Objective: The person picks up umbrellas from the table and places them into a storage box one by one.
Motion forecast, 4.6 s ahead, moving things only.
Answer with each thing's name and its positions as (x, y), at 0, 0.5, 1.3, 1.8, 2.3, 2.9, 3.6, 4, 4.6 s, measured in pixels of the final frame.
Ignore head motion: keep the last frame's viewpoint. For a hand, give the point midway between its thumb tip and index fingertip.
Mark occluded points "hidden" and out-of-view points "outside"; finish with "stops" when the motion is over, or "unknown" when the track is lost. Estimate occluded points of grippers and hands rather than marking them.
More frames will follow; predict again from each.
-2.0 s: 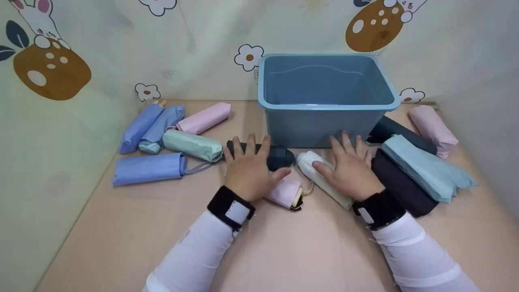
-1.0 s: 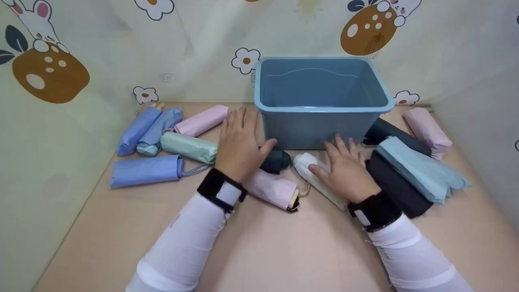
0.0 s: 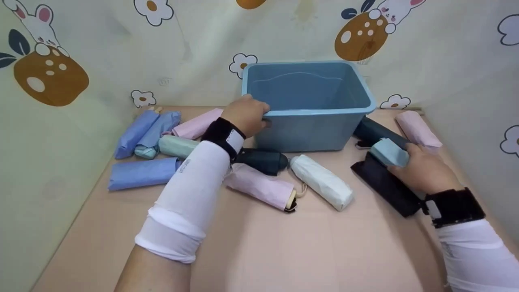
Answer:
light blue folded umbrella: (401, 164) (399, 161) (374, 79) (341, 72) (328, 83) (324, 102) (323, 108) (319, 107) (319, 107)
right hand: (393, 158) (400, 163) (376, 77) (342, 80) (331, 88) (331, 108) (332, 114) (332, 113) (330, 86)

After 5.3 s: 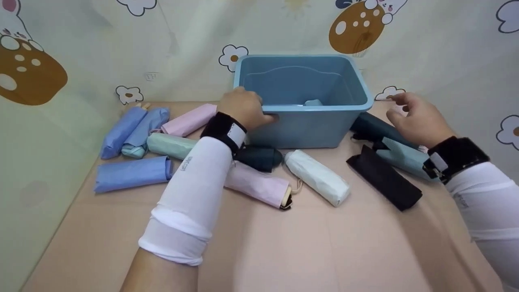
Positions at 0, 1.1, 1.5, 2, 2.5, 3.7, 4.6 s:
light blue umbrella with black strap: (410, 159) (398, 155) (398, 155) (400, 154) (401, 130) (330, 64) (309, 76)
right hand: (385, 105) (405, 154) (406, 152) (410, 155) (407, 135) (331, 67) (314, 84)

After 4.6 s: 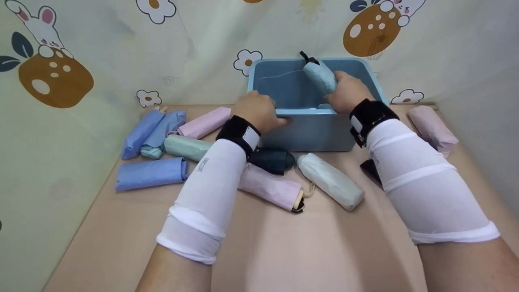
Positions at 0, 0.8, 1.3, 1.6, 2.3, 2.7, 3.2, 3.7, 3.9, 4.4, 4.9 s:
light blue umbrella with black strap: (323, 79) (322, 94) (322, 99) (321, 102) (317, 107) (299, 105) stops
right hand: (327, 87) (329, 109) (329, 110) (330, 112) (329, 112) (330, 112) (329, 105) (337, 92) (350, 102) (376, 125) (383, 161)

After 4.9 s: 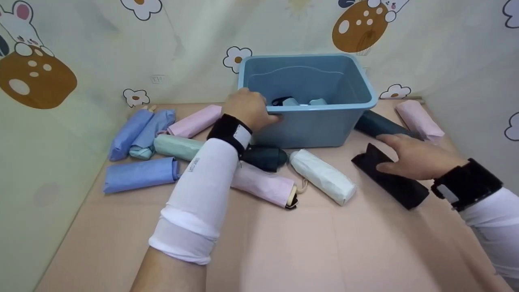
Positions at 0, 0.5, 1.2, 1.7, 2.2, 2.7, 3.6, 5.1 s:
black folded umbrella: (391, 178) (389, 177) (388, 177) (388, 177) (379, 173) (378, 146) (357, 67) (336, 90)
right hand: (373, 155) (372, 175) (373, 172) (362, 166) (357, 162) (361, 127) (363, 50) (340, 85)

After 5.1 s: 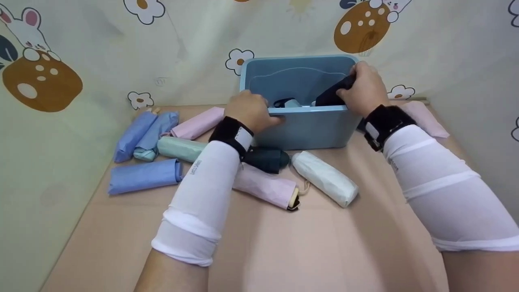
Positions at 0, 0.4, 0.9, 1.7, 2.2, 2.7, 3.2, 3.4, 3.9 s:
black folded umbrella: (337, 92) (337, 94) (337, 95) (335, 97) (333, 98) stops
right hand: (342, 86) (340, 87) (340, 88) (337, 92) stops

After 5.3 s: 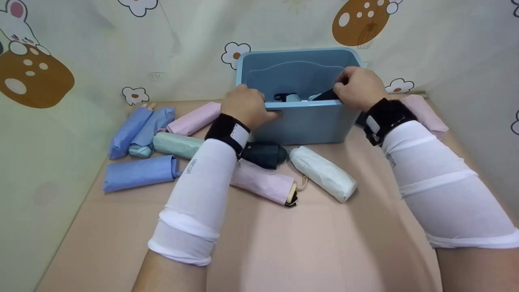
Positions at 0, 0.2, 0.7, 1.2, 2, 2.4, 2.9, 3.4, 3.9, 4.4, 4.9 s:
right hand: (334, 87) (334, 86) (334, 89) (335, 88) (335, 89) (334, 88) (333, 84) (295, 113) (292, 168) (296, 164) (297, 155)

